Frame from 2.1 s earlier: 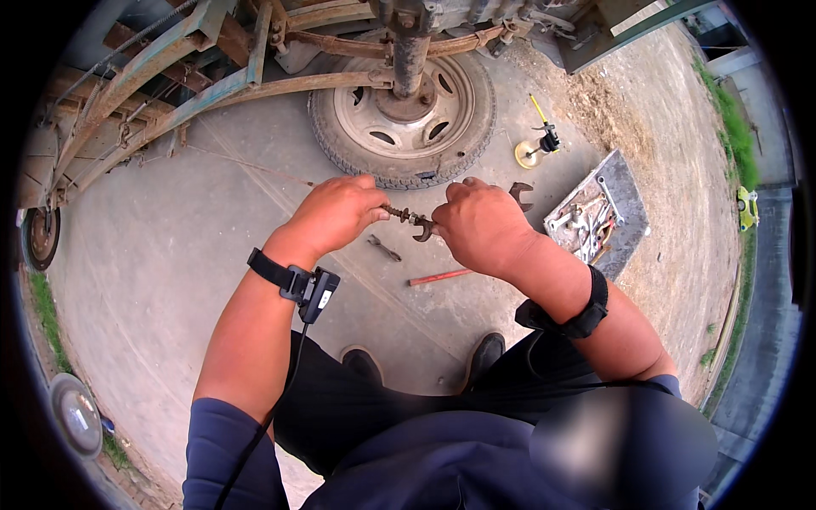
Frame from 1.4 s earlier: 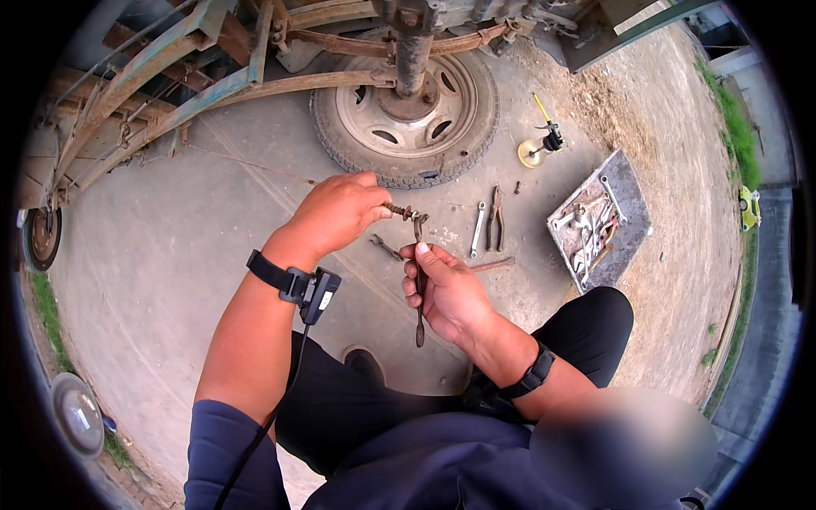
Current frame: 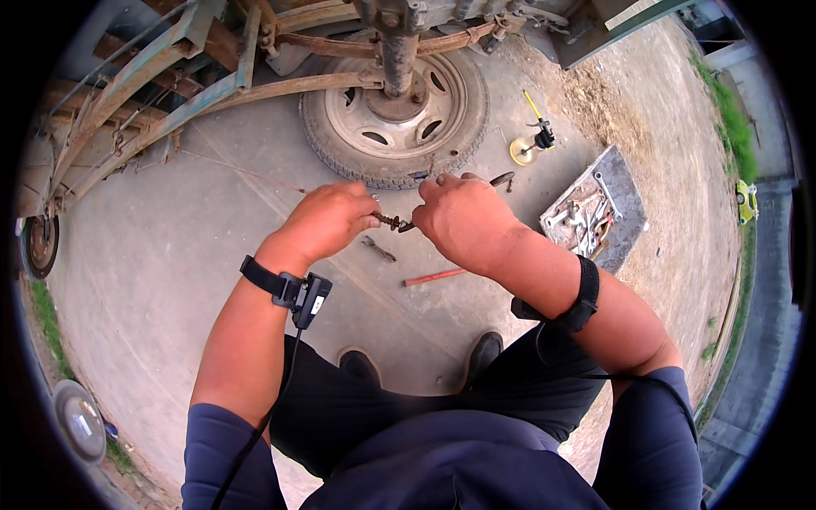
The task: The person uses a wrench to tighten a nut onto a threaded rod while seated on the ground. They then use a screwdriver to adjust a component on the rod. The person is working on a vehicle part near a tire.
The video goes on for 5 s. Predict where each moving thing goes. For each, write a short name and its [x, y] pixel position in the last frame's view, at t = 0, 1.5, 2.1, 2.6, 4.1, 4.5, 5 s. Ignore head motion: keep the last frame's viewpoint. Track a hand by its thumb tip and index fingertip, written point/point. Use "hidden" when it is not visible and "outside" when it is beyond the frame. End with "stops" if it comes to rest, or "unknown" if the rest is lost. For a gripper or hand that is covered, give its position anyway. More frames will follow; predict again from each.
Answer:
rusty double open-end wrench: [456, 204] [379, 278] [380, 275] [434, 206] [369, 287] [373, 282] [410, 238]
right hand: [441, 229]/[442, 226] [403, 224]/[381, 243] [401, 225]/[381, 244] [419, 222]/[427, 213] [397, 228]/[373, 252] [398, 226]/[376, 248] [402, 247]/[410, 246]

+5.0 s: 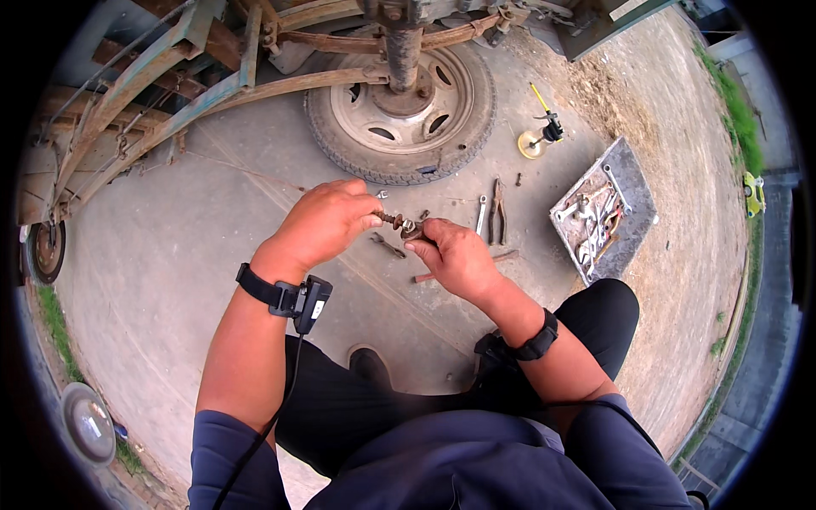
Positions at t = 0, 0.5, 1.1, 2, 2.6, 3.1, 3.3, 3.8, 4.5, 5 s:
rusty double open-end wrench: [418, 235] [436, 255] [411, 228] [440, 247] [413, 222] [435, 264] [438, 261] [441, 258] [443, 262] [434, 256]
long rusty threaded rod with spring: [386, 218] [385, 213] [383, 217] [377, 219] [382, 220] [383, 224] [379, 224] [383, 225] [381, 231] [375, 233]
small shiny hex nut: [408, 226] [404, 220] [403, 224] hidden hidden [398, 230] [399, 231] [400, 232] [399, 237] [391, 237]
left hand: [375, 222]/[374, 211] [375, 219]/[373, 209] [371, 222]/[371, 213] [373, 224]/[371, 216] [372, 224]/[371, 215] [371, 227]/[370, 221] [371, 228]/[370, 220] [374, 230]/[371, 223] [369, 233]/[369, 226] [367, 237]/[367, 229]
right hand: [410, 244]/[419, 242] [403, 209]/[407, 248] [390, 232]/[411, 233] [393, 220]/[411, 243] [389, 227]/[409, 243] [396, 214]/[400, 251] [389, 223]/[401, 254] [394, 222]/[404, 252] [399, 224]/[404, 251] [391, 237]/[403, 246]

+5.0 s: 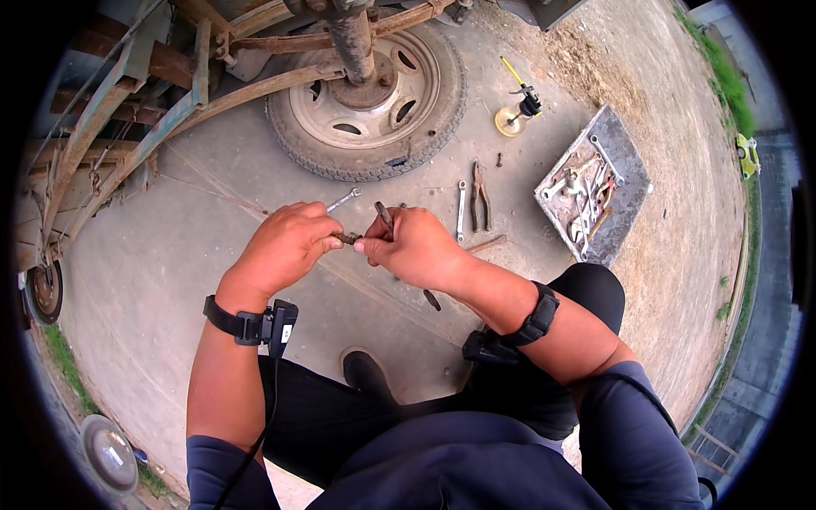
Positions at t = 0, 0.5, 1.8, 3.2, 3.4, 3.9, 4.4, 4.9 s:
rusty double open-end wrench: [407, 256] [410, 268] [378, 241] [407, 249] [382, 228] [385, 225] [410, 252] [413, 254]
right hand: [359, 242]/[373, 249] [352, 240]/[367, 266] [366, 246]/[382, 237] [361, 240]/[379, 236] [362, 243]/[375, 226] [359, 239]/[379, 235] stops

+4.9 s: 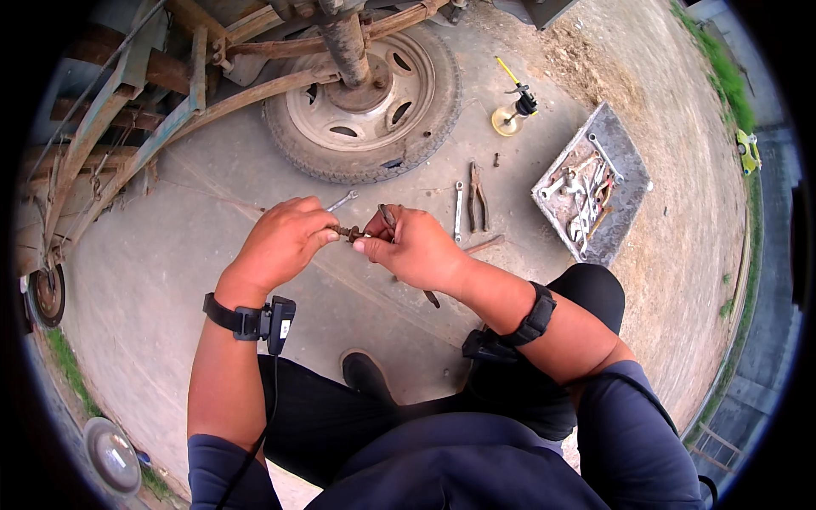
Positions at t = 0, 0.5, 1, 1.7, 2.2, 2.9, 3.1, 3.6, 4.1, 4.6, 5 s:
rusty double open-end wrench: [408, 255] [426, 246] [429, 246] [420, 249] [417, 246] [413, 224] [412, 221] [413, 224] [400, 220] [399, 231] [402, 228]
small shiny hex nut: [365, 236] [384, 228] [385, 229] [375, 224] stops
right hand: [358, 246]/[371, 238] [378, 239]/[378, 225] [385, 237]/[372, 225] [382, 220]/[367, 217] [369, 231]/[364, 221] [372, 234]/[377, 221] [373, 233]/[377, 222] [372, 233]/[377, 221] [372, 230]/[381, 226] [373, 236]/[372, 220] [372, 235]/[376, 218]

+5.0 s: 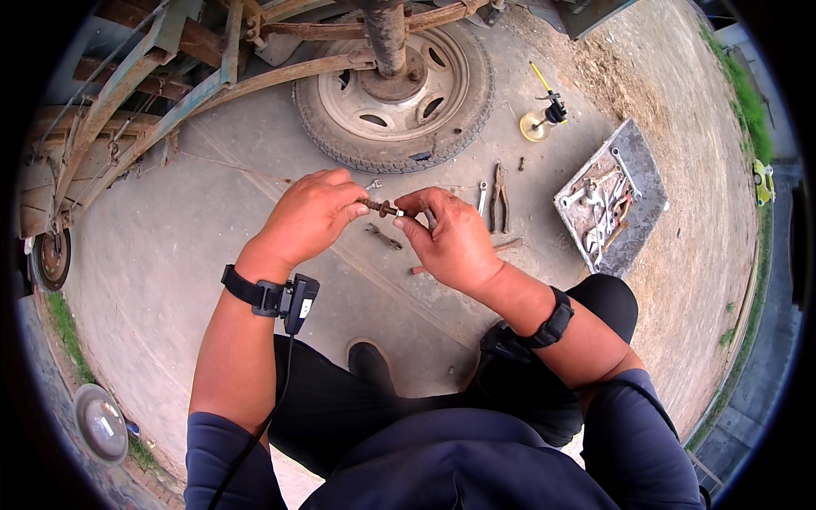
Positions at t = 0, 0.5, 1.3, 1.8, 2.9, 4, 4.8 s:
rusty double open-end wrench: [430, 221] [433, 216] [427, 214] [433, 244] [434, 214] [420, 211] [413, 216]
right hand: [399, 224]/[404, 207] [395, 223]/[401, 210] [397, 215]/[408, 212] [399, 202]/[402, 223] [397, 221]/[406, 214] [392, 224]/[407, 220] [386, 222]/[405, 209]

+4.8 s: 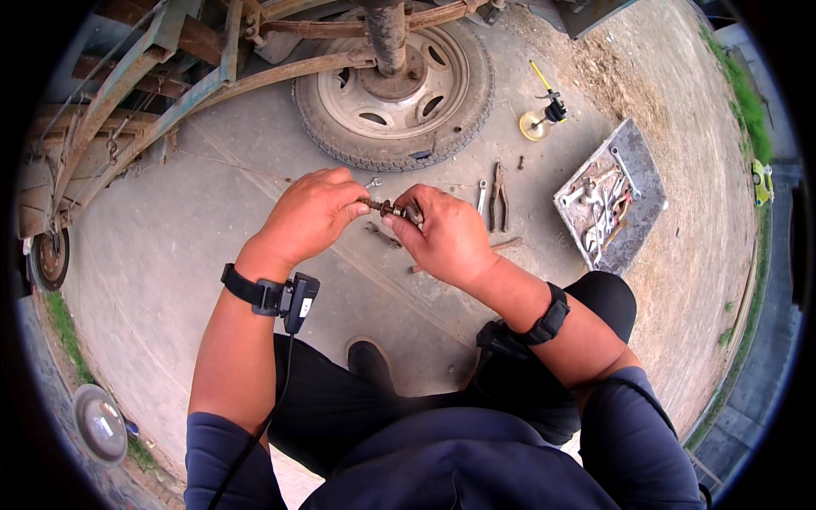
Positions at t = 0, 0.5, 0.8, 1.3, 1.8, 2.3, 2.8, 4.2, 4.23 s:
rusty double open-end wrench: [413, 215] [413, 213] [413, 212] [410, 213] [409, 215] [402, 211] [412, 268] [333, 327] [329, 331]
long rusty threaded rod with spring: [374, 204] [373, 205] [373, 205] [373, 205] [372, 203] [369, 203] [340, 233] [290, 338] [290, 338]
small shiny hex nut: [398, 210] [398, 211] [397, 211] [396, 213] [393, 210] [390, 208] [365, 247] [313, 364] [312, 364]
right hand: [386, 221]/[405, 208] [389, 222]/[406, 211] [389, 222]/[406, 211] [384, 217]/[406, 216] [383, 220]/[405, 215] [382, 213]/[400, 211] [362, 229]/[362, 267] [287, 341]/[307, 345] [285, 342]/[302, 347]

